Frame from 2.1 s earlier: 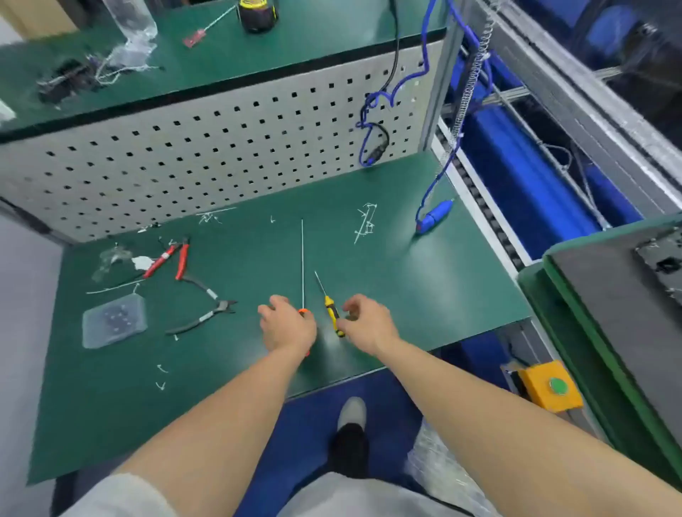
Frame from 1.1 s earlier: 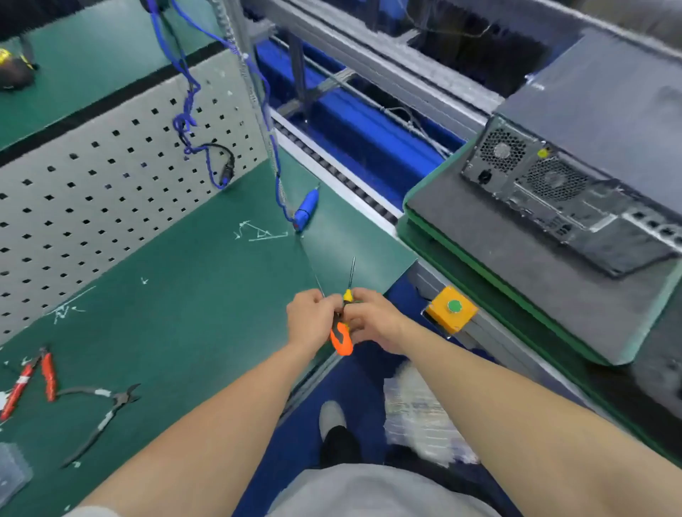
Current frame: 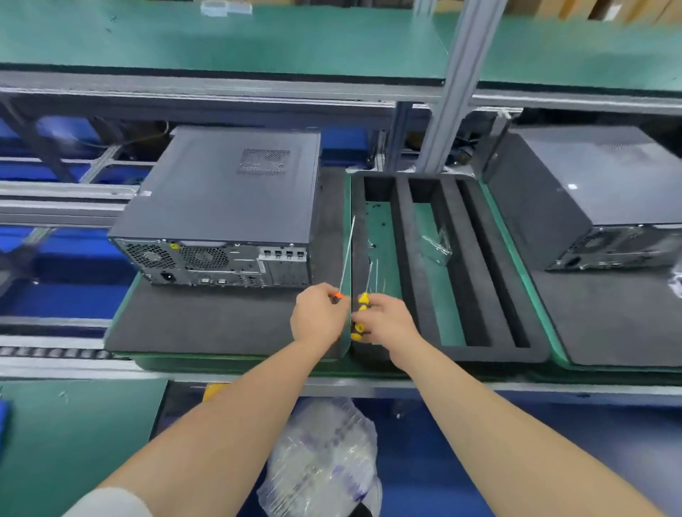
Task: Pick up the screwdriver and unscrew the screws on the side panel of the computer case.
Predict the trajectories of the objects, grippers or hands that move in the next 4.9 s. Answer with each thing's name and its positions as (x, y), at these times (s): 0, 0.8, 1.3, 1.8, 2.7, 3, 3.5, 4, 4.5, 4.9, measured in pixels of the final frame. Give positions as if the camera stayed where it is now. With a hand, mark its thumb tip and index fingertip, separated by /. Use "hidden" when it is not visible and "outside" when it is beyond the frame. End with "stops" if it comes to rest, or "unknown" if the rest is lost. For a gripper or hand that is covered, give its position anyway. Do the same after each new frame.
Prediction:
yellow and black screwdriver: (364, 301) (346, 296) (312, 269) (294, 308) (288, 295) (286, 288) (289, 293) (279, 291) stops
long orange-handled screwdriver: (339, 294) (326, 295) (317, 292) stops
left hand: (345, 296)/(342, 296) (329, 292)/(317, 291) (283, 242)/(301, 245) (292, 260)/(308, 261) (289, 256)/(305, 254) (289, 258)/(304, 257) (294, 258)/(306, 255) (289, 255)/(300, 261) (289, 265)/(303, 259) (288, 258)/(300, 258)
right hand: (353, 321)/(356, 314) (338, 312)/(344, 296) (310, 255)/(301, 266) (295, 294)/(283, 305) (286, 283)/(278, 287) (283, 284)/(273, 293) (291, 286)/(265, 302) (253, 296)/(284, 302) (284, 293)/(266, 302) (260, 293)/(274, 296)

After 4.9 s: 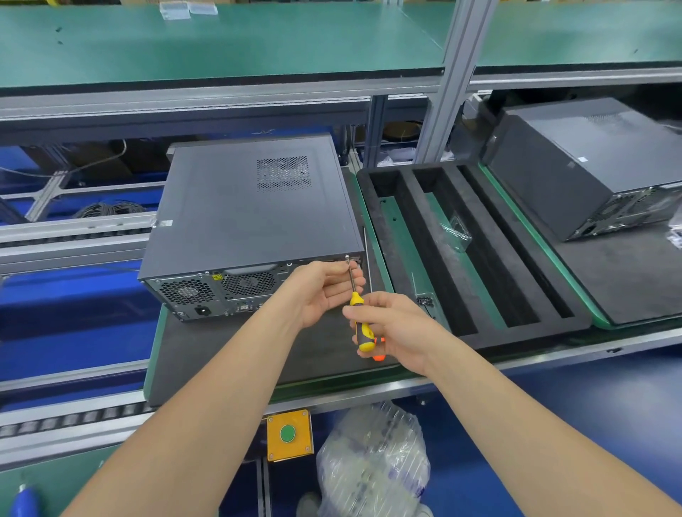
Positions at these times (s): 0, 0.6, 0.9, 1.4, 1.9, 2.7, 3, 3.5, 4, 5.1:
yellow and black screwdriver: (358, 305) (356, 310) (361, 308) (363, 315) (309, 335) (214, 328) (214, 328) (202, 326) (198, 325) (207, 324)
left hand: (348, 270)/(358, 268) (350, 271)/(360, 267) (349, 269)/(363, 263) (348, 266)/(355, 270) (243, 295)/(257, 295) (211, 285)/(223, 279) (208, 283)/(220, 277) (206, 281)/(219, 276) (214, 284)/(212, 297) (215, 280)/(221, 286)
right hand: (341, 313)/(345, 313) (354, 302)/(347, 316) (354, 308)/(342, 318) (350, 320)/(353, 325) (297, 344)/(299, 347) (210, 325)/(196, 336) (210, 324)/(196, 336) (191, 324)/(182, 329) (157, 338)/(195, 325) (165, 344)/(182, 344)

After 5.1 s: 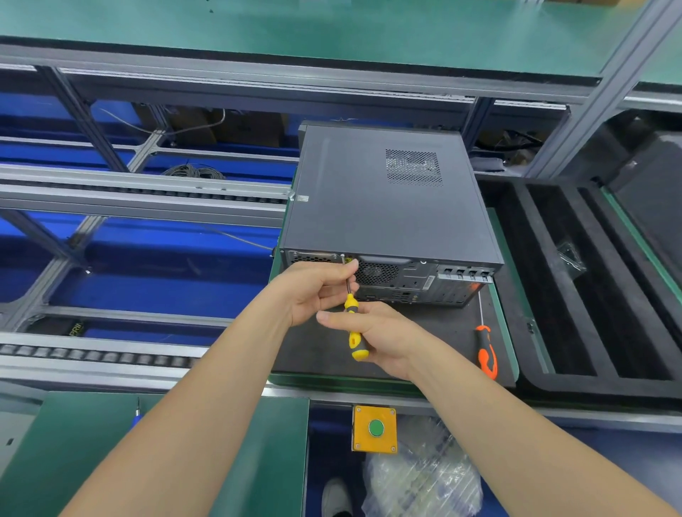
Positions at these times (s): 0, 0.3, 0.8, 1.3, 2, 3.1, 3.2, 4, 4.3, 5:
yellow and black screwdriver: (352, 308) (349, 313) (351, 313) (348, 318) (355, 317) (412, 325) (425, 326) outside outside outside
left hand: (359, 265)/(356, 272) (347, 271)/(353, 272) (348, 269)/(361, 273) (342, 275)/(357, 273) (345, 259)/(355, 260) (356, 319)/(369, 309) (365, 335)/(382, 315) (549, 299)/(558, 297) (534, 253)/(536, 266) (567, 236)/(568, 242)
right hand: (315, 319)/(323, 322) (335, 308)/(324, 320) (323, 328)/(337, 317) (340, 309)/(332, 321) (323, 322)/(339, 319) (375, 331)/(369, 329) (380, 333)/(378, 330) (581, 296)/(574, 297) (575, 282)/(567, 276) (565, 269)/(560, 266)

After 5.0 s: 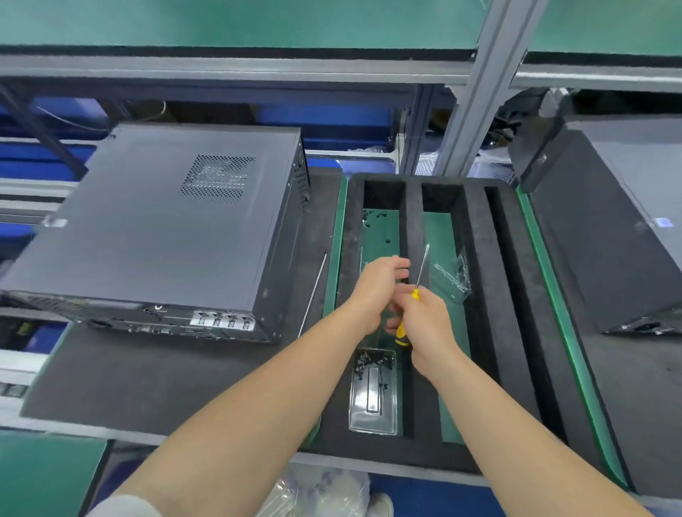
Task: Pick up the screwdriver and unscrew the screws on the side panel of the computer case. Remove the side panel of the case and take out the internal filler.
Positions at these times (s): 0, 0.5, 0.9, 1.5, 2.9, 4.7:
yellow and black screwdriver: (416, 296) (210, 320) (171, 377) (181, 372) stops
dark gray case side panel: (170, 208) (170, 208) (170, 208) (163, 214) (147, 219) outside
left hand: (400, 259)/(412, 265) (114, 235)/(137, 227) (51, 316)/(66, 289) (100, 311)/(103, 256) (85, 306)/(102, 271) (8, 189)/(29, 197)
right hand: (397, 301)/(389, 298) (194, 312)/(161, 318) (154, 388)/(156, 377) (116, 321)/(120, 277) (104, 294)/(116, 304) (54, 279)/outside

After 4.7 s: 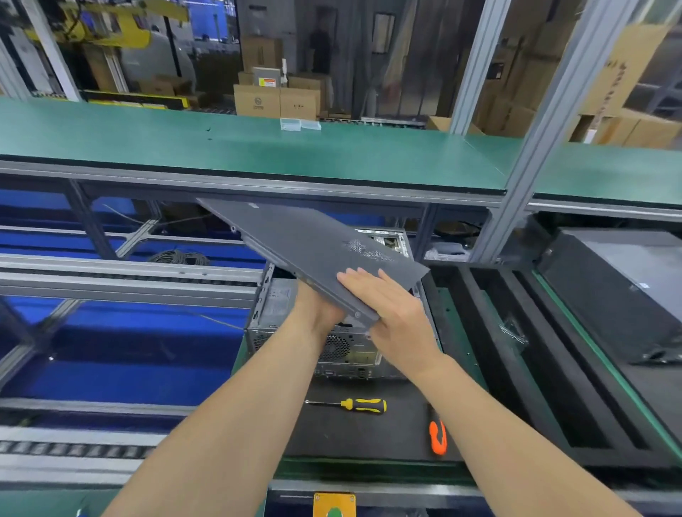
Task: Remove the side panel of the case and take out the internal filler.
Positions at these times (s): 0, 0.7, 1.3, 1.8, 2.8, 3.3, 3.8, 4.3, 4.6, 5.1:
dark gray case side panel: (314, 250) (471, 240) (577, 248) (596, 242) (588, 253) (567, 264) (551, 278) stops
white foam filler bag: hidden (351, 300) (351, 300) (351, 300) (351, 300) (351, 300) (351, 300) (347, 284) (347, 289) (343, 265)
left hand: (324, 255)/(342, 259) (476, 260)/(506, 272) (596, 257)/(614, 285) (616, 249)/(630, 271) (618, 253)/(579, 263) (582, 281)/(579, 285) (424, 251)/(431, 237) (342, 292)/(345, 294) (346, 281)/(339, 293) (347, 246)/(343, 255)
right hand: (379, 302)/(351, 272) (524, 288)/(516, 260) (617, 288)/(616, 268) (637, 267)/(639, 251) (630, 276)/(628, 273) (596, 287)/(604, 270) (468, 258)/(460, 251) (345, 319)/(361, 285) (370, 311)/(357, 280) (344, 279)/(338, 241)

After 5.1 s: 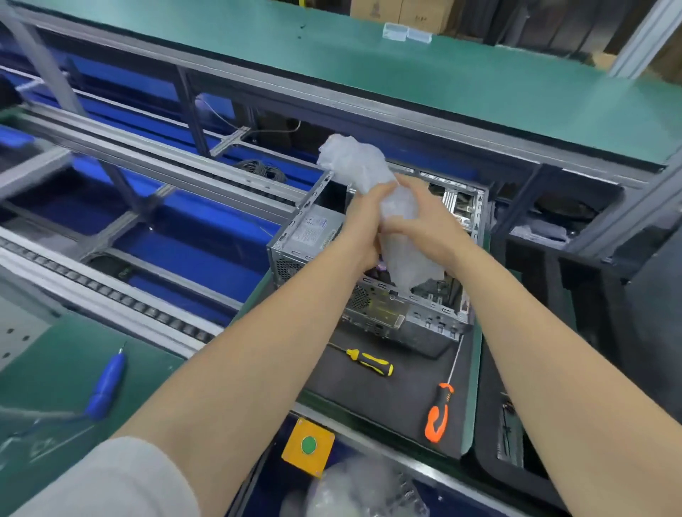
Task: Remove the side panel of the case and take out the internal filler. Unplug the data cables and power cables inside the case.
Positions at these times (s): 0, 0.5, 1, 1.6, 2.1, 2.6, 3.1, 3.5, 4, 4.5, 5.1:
white foam filler bag: (386, 208) (184, 353) outside outside outside hidden hidden hidden hidden hidden hidden
left hand: (397, 185)/(393, 197) (153, 330)/(177, 329) outside outside (66, 507)/(74, 480) (359, 272)/(369, 264) (394, 244)/(404, 251) (432, 257)/(441, 262) (450, 232)/(448, 249) (427, 259)/(428, 258) (409, 240)/(401, 237)
right hand: (379, 223)/(390, 177) (194, 353)/(208, 296) outside outside (90, 513)/(85, 473) (373, 278)/(365, 267) (394, 266)/(390, 273) (493, 332)/(482, 331) (510, 283)/(501, 275) (447, 242)/(443, 246) (458, 232)/(449, 238)

